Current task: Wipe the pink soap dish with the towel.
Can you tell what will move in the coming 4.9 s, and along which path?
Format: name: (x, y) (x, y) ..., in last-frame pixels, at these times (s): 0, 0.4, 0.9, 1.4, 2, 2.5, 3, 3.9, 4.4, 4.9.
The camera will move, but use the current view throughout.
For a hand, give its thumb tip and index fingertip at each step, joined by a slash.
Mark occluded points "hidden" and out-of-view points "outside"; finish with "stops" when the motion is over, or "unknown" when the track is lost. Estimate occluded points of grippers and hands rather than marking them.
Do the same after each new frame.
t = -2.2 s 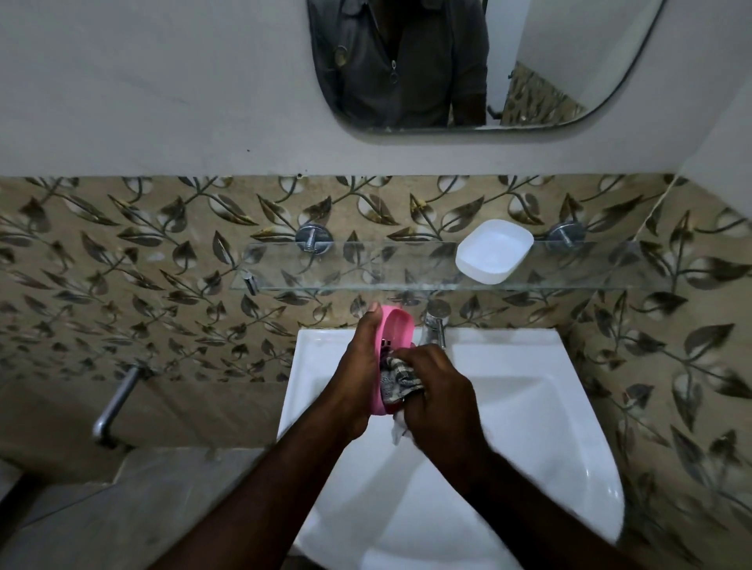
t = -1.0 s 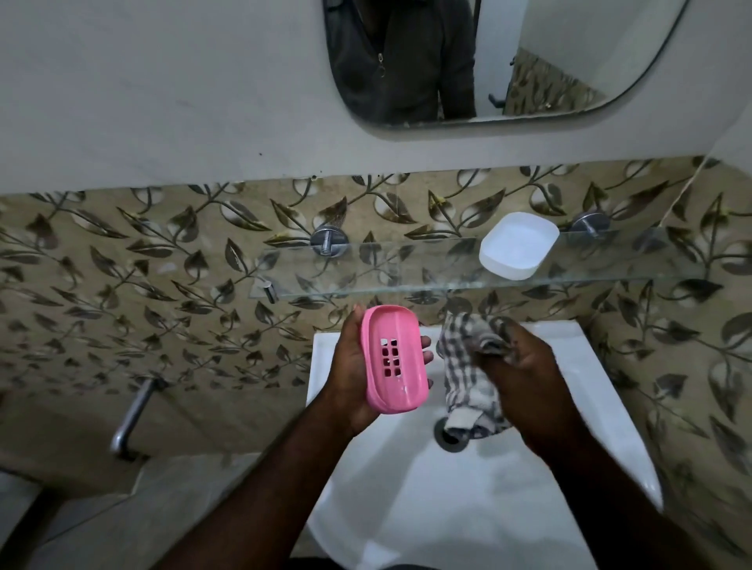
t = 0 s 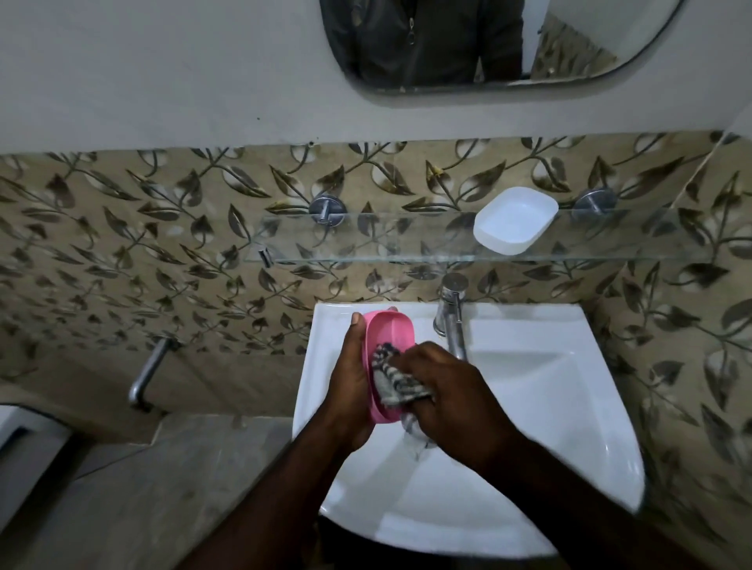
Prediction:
pink soap dish: (388, 364) (378, 368) (382, 370) (392, 360) (406, 352) (416, 349) (396, 326) (401, 334) (405, 339) (415, 346)
grey and white checkered towel: (401, 383) (393, 363) (398, 392) (422, 420) (431, 386) (435, 417) (491, 341) (435, 391) (423, 395) (435, 381)
left hand: (362, 319)/(414, 338) (354, 318)/(405, 332) (360, 322)/(409, 339) (367, 310)/(415, 327) (391, 298)/(427, 325) (402, 305)/(426, 321) (369, 284)/(411, 298) (382, 291)/(420, 308) (384, 289)/(416, 314) (393, 301)/(440, 328)
right hand: (411, 394)/(383, 366) (392, 366)/(384, 337) (395, 391)/(379, 369) (405, 386)/(402, 392) (435, 377)/(412, 359) (419, 381)/(430, 397) (499, 313)/(483, 309) (430, 389)/(409, 367) (429, 394)/(396, 377) (437, 375)/(420, 360)

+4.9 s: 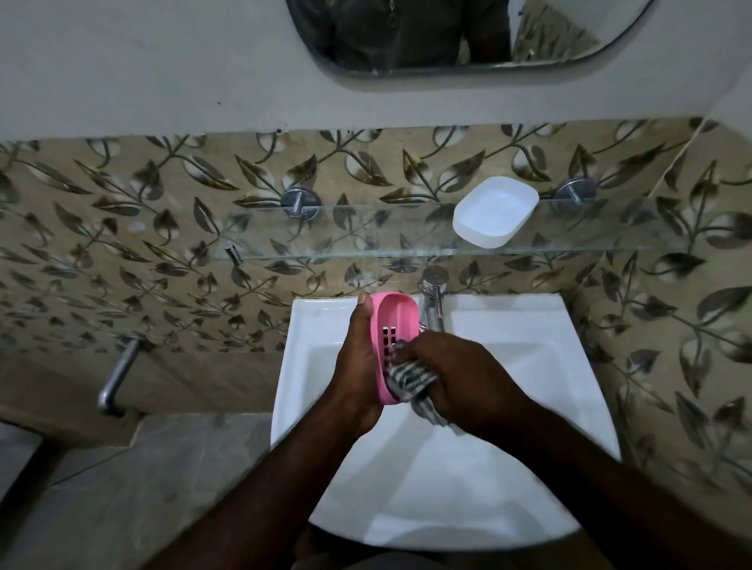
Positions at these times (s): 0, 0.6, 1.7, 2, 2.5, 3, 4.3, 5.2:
pink soap dish: (394, 346) (391, 338) (389, 347) (395, 350) (385, 349) (404, 345) (376, 327) (394, 351)
grey and white checkered towel: (414, 382) (427, 410) (427, 371) (421, 345) (500, 335) (421, 407) (381, 358) (414, 354)
left hand: (369, 299)/(419, 326) (366, 289)/(409, 305) (362, 293)/(419, 318) (371, 296)/(432, 318) (347, 300)/(408, 319) (381, 299)/(423, 327) (348, 282)/(405, 308) (384, 300)/(424, 315)
right hand: (416, 377)/(399, 361) (401, 380)/(406, 381) (401, 360)/(421, 359) (400, 329)/(415, 328) (501, 308)/(520, 289) (405, 394)/(383, 380) (387, 365)/(357, 331) (416, 332)/(421, 333)

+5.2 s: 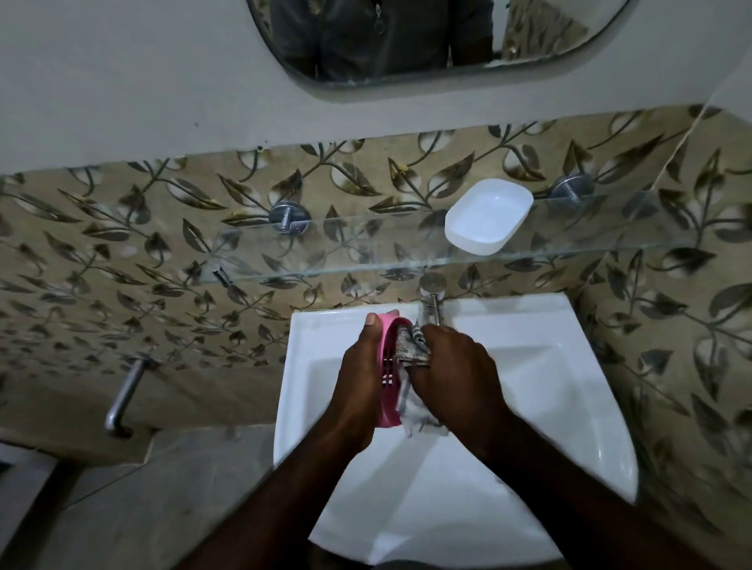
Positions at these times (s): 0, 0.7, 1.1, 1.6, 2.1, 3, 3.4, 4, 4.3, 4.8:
pink soap dish: (390, 368) (384, 349) (388, 359) (382, 321) (389, 344) (394, 342) (374, 347) (357, 343) (344, 355) (362, 350)
grey and white checkered towel: (411, 370) (404, 407) (406, 344) (401, 402) (397, 378) (424, 343) (409, 396) (395, 366) (391, 374) (403, 342)
left hand: (376, 316)/(419, 329) (361, 298)/(397, 326) (374, 304)/(408, 327) (365, 284)/(398, 311) (373, 292)/(409, 319) (397, 296)/(429, 304) (360, 296)/(380, 308) (328, 297)/(347, 307) (323, 313)/(340, 326) (323, 310)/(373, 321)
right hand: (412, 347)/(417, 347) (405, 402)/(386, 394) (416, 332)/(405, 328) (386, 357)/(373, 355) (398, 371)/(381, 346) (419, 301)/(404, 303) (404, 392)/(382, 371) (371, 349)/(374, 328) (375, 356)/(372, 342) (393, 336)/(397, 338)

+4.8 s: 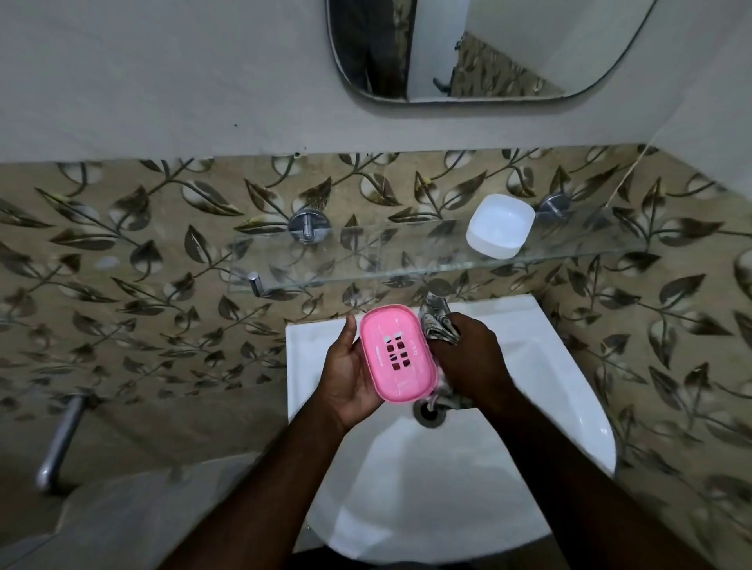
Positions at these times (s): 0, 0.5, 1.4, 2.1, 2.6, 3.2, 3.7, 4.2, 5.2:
pink soap dish: (397, 353) (415, 331) (442, 284) (433, 331) (422, 333) (426, 334) (411, 343) (396, 330) (393, 345)
grey and white checkered towel: (439, 341) (437, 320) (436, 306) (450, 322) (416, 327) (442, 311) (418, 336) (407, 369) (400, 326)
left hand: (356, 315)/(402, 324) (399, 283)/(444, 304) (429, 277)/(451, 284) (430, 284)/(455, 303) (421, 287)/(446, 306) (416, 282)/(457, 293) (399, 293)/(442, 307) (381, 285)/(422, 309) (379, 293)/(421, 304)
right hand: (429, 336)/(433, 338) (433, 309)/(428, 298) (436, 307)/(429, 296) (460, 321)/(450, 300) (414, 332)/(406, 306) (435, 299)/(438, 290) (411, 332)/(405, 322) (404, 368)/(392, 344) (397, 313)/(399, 307)

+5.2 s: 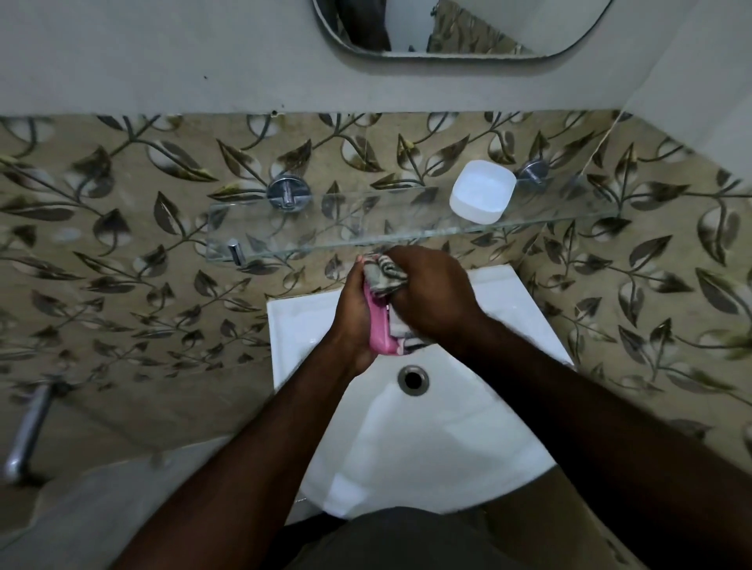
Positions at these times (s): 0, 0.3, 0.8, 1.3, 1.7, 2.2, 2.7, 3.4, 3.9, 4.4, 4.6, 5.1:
pink soap dish: (381, 311) (372, 317) (367, 303) (376, 301) (378, 302) (379, 294) (366, 310) (364, 301) (373, 302) (372, 300) (363, 299) (361, 303)
grey and white checkered towel: (388, 291) (378, 320) (406, 341) (383, 336) (391, 356) (381, 320) (380, 301) (424, 357) (396, 373) (372, 369) (388, 372) (397, 368)
left hand: (365, 260)/(407, 270) (356, 272)/(399, 290) (336, 264)/(384, 279) (346, 263)/(404, 284) (344, 267)/(398, 282) (353, 265)/(410, 276) (355, 277)/(403, 278) (315, 265)/(388, 272) (340, 261)/(387, 274) (341, 260)/(389, 277) (328, 261)/(384, 272) (323, 262)/(381, 276)
right hand: (385, 277)/(386, 272) (377, 313)/(371, 300) (384, 328)/(390, 323) (370, 312)/(367, 305) (388, 344)/(374, 337) (385, 311)/(372, 295) (381, 285)/(375, 273) (412, 328)/(417, 328) (398, 394)/(377, 344) (378, 384)/(353, 339) (400, 389)/(365, 344) (402, 376)/(375, 339)

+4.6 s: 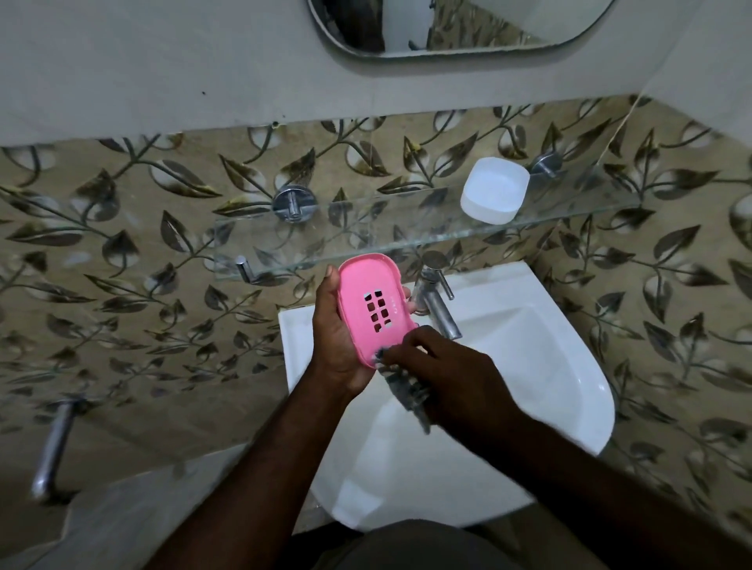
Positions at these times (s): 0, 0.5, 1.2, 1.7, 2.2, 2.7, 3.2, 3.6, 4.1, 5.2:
pink soap dish: (376, 310) (373, 314) (376, 321) (379, 322) (366, 338) (370, 319) (399, 324) (421, 325) (425, 324) (442, 330)
grey and white checkered towel: (405, 385) (415, 380) (415, 342) (413, 323) (392, 322) (442, 350) (436, 390) (455, 395) (465, 382) (462, 307)
left hand: (338, 273)/(396, 280) (333, 275)/(393, 285) (340, 276)/(398, 289) (343, 278)/(405, 285) (343, 296)/(401, 288) (325, 284)/(389, 284) (353, 291)/(416, 297) (378, 287)/(434, 299) (391, 293)/(433, 304) (430, 281)/(454, 280)
right hand: (418, 402)/(380, 358) (420, 388)/(390, 352) (409, 329)/(403, 314) (406, 300)/(404, 301) (394, 306)/(381, 299) (434, 316)/(422, 313) (447, 392)/(415, 369) (456, 399)/(435, 382) (454, 369)/(435, 362) (452, 293)/(437, 269)

